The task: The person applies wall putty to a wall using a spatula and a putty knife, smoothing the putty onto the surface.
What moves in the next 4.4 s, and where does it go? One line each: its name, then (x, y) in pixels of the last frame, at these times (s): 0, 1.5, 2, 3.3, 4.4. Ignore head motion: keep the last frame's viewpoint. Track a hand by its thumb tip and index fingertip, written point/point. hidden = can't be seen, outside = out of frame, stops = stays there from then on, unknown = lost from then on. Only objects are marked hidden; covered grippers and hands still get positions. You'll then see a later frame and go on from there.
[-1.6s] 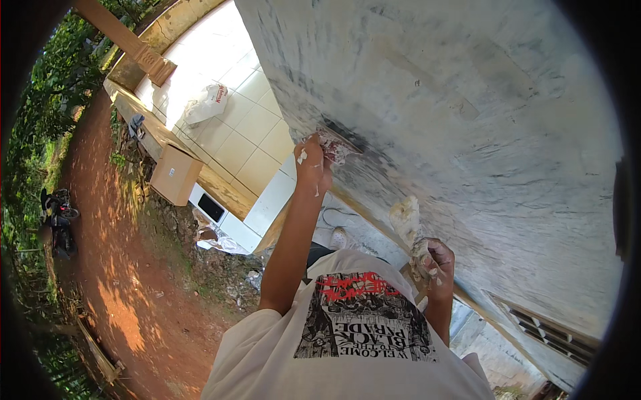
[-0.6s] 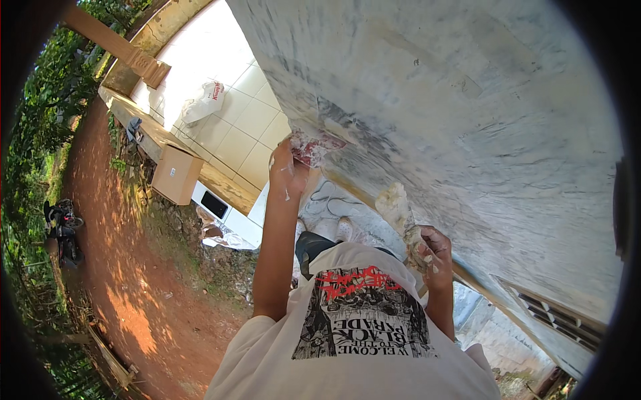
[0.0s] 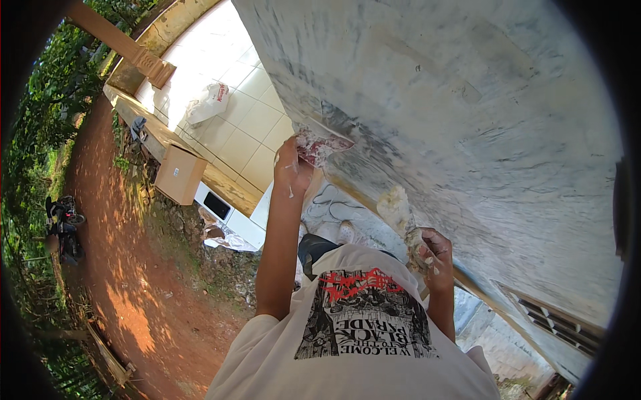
wide red plastic putty spatula: (320, 144) (338, 113) (337, 120) (329, 125) (341, 136)
narrow putty-covered putty knife: (405, 225) (400, 220) (396, 221) (397, 219) (382, 218)
left hand: (297, 134)/(309, 128) (311, 97)/(321, 96) (310, 107)/(318, 105) (305, 118)/(314, 113) (321, 122)/(329, 117)
right hand: (422, 249)/(416, 236) (418, 244)/(410, 231) (410, 244)/(406, 231) (411, 242)/(406, 231) (397, 239)/(391, 229)

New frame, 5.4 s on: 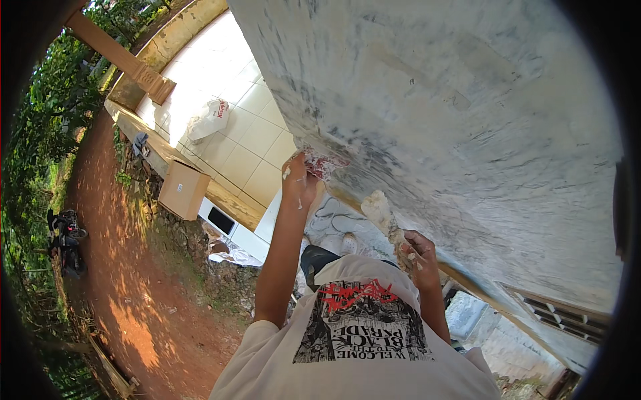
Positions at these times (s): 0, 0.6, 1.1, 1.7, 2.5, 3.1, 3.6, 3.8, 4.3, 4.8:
wide red plastic putty spatula: (322, 164) (319, 140) (346, 122) (361, 135) (264, 122) (322, 142) (293, 88) (303, 155) (343, 137) (326, 150)
narrow putty-covered putty knife: (390, 228) (397, 227) (398, 226) (402, 236) (380, 238) (349, 257) (345, 246) (349, 247) (359, 248) (357, 247)
left hand: (303, 149)/(313, 144) (294, 131)/(305, 121) (323, 111)/(332, 108) (339, 125)/(347, 123) (260, 141)/(254, 121) (317, 134)/(321, 126) (270, 85)/(291, 70) (292, 154)/(303, 143) (329, 129)/(335, 126) (322, 141)/(325, 136)
right hand: (406, 247)/(401, 236) (414, 251)/(408, 237) (410, 249)/(406, 237) (417, 257)/(410, 244) (391, 272)/(390, 254) (353, 284)/(354, 272) (348, 276)/(351, 263) (354, 278)/(357, 265) (360, 277)/(365, 263) (362, 276)/(367, 264)

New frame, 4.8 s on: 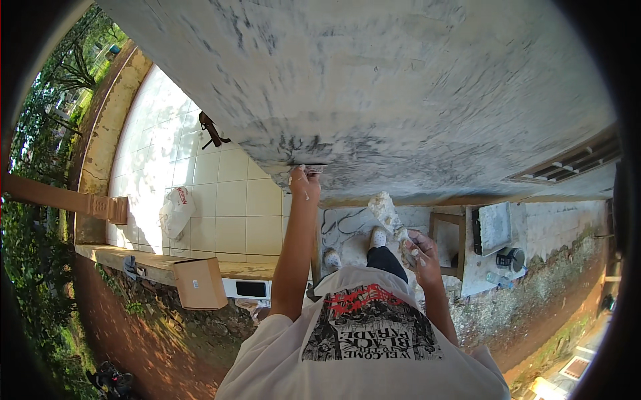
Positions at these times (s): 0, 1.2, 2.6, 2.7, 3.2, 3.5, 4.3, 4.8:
wide red plastic putty spatula: (311, 169) (314, 143) (318, 192) (316, 182) (305, 154) (313, 195) (301, 112) (326, 186)
narrow putty-covered putty knife: (394, 226) (408, 223) (412, 222) (410, 224) (400, 219) (399, 218) (397, 218) (412, 221)
left hand: (302, 164)/(302, 158) (297, 160)/(300, 140) (312, 193)/(312, 185) (306, 178)/(306, 173) (289, 157)/(292, 146) (304, 193)/(304, 185) (281, 119)/(287, 103) (320, 184)/(321, 178)
right hand: (413, 245)/(410, 234) (424, 243)/(418, 233) (431, 243)/(423, 234) (430, 244)/(421, 234) (424, 239)/(416, 226) (420, 239)/(411, 227) (419, 238)/(408, 227) (432, 243)/(422, 232)

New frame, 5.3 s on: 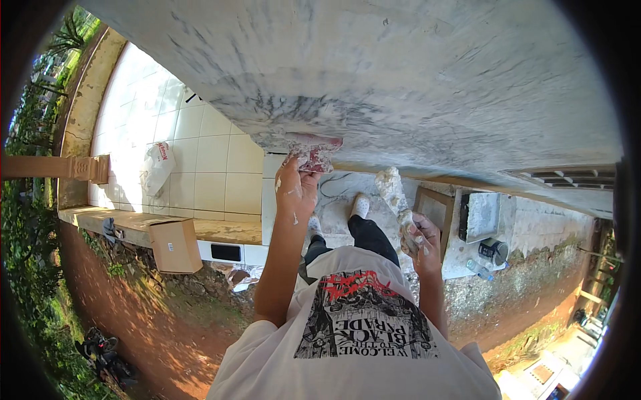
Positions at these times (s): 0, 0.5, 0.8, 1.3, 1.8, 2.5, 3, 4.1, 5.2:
wide red plastic putty spatula: (314, 151) (334, 131) (333, 182) (339, 219) (358, 240) (333, 214) (374, 208) (345, 223) (343, 227)
narrow putty-covered putty knife: (399, 205) (399, 204) (401, 199) (381, 205) (359, 190) (289, 184) (283, 196) (315, 214) (314, 205)
left hand: (296, 154)/(300, 143) (313, 134)/(319, 128) (303, 180)/(314, 170) (315, 215)/(327, 206) (332, 232)/(343, 226) (313, 221)/(315, 210) (290, 232)/(278, 222) (312, 247)/(303, 232) (306, 236)/(305, 228)
right hand: (416, 230)/(408, 217) (414, 230)/(410, 215) (411, 229)/(412, 211) (389, 230)/(389, 215) (363, 222)/(358, 210) (324, 244)/(328, 229) (389, 226)/(389, 213) (357, 221)/(357, 209) (351, 225)/(348, 214)

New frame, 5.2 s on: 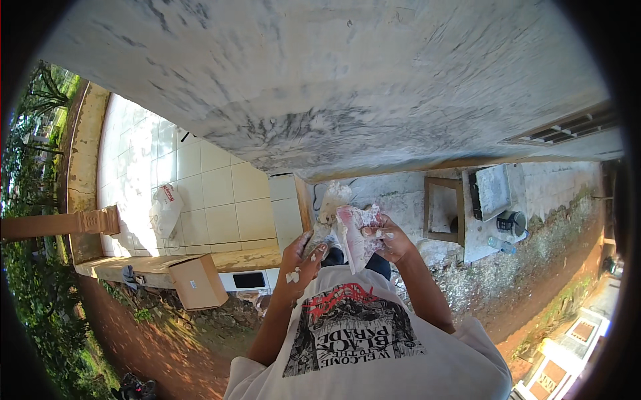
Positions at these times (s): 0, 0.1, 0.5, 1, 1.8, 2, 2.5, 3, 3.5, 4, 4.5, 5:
wide red plastic putty spatula: (358, 233) (362, 234) (350, 205) (332, 165) (332, 172) (332, 151) (333, 158) (335, 180) (329, 152) (331, 170) (329, 155) (321, 139)
narrow putty-covered putty knife: (325, 218) (320, 224) (279, 239) (260, 243) (244, 247) (241, 244) (238, 245) (235, 247) (233, 251) (238, 248) (228, 255) (230, 248)
left hand: (324, 249)/(321, 242) (317, 253)/(316, 247) (281, 263)/(280, 263) (261, 269)/(262, 266) (244, 270)/(247, 263) (240, 266)/(245, 257) (237, 268)/(243, 259) (234, 267)/(241, 259) (232, 272)/(239, 263) (235, 270)/(243, 262) (226, 277)/(233, 268) (228, 272)/(234, 264)
right hand: (365, 229)/(360, 220) (366, 231)/(361, 221) (359, 209)/(354, 201) (337, 166)/(336, 161) (336, 167)/(336, 162) (337, 150)/(338, 146) (338, 161)/(338, 155) (340, 175)/(340, 169) (339, 151)/(337, 146) (337, 172)/(338, 165) (338, 151)/(337, 147) (335, 147)/(333, 134)

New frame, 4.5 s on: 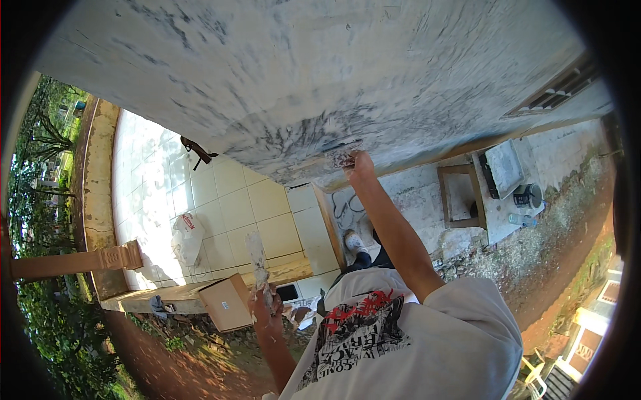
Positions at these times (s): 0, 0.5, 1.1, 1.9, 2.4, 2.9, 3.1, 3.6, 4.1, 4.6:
wide red plastic putty spatula: (344, 157) (337, 140) (336, 152) (346, 157) (354, 158) (348, 158) (347, 153) (344, 150) (344, 158) (348, 145)
narrow putty-covered putty knife: (259, 264) (260, 257) (252, 272) (247, 267) (248, 267) (245, 270) (245, 269) (249, 265) (244, 276) (248, 274)
left hand: (259, 286)/(265, 276) (261, 280)/(266, 272) (254, 293)/(260, 283) (249, 290)/(255, 279) (250, 290)/(255, 281) (246, 292)/(253, 280) (247, 290)/(254, 278) (249, 287)/(256, 275) (245, 297)/(252, 286) (247, 296)/(255, 285)
right hand: (352, 152)/(350, 148) (351, 145)/(346, 133) (343, 145)/(341, 142) (354, 153)/(352, 150) (367, 161)/(360, 148) (358, 155)/(354, 147) (359, 147)/(354, 139) (362, 154)/(358, 139) (355, 150)/(351, 142) (365, 153)/(360, 136)

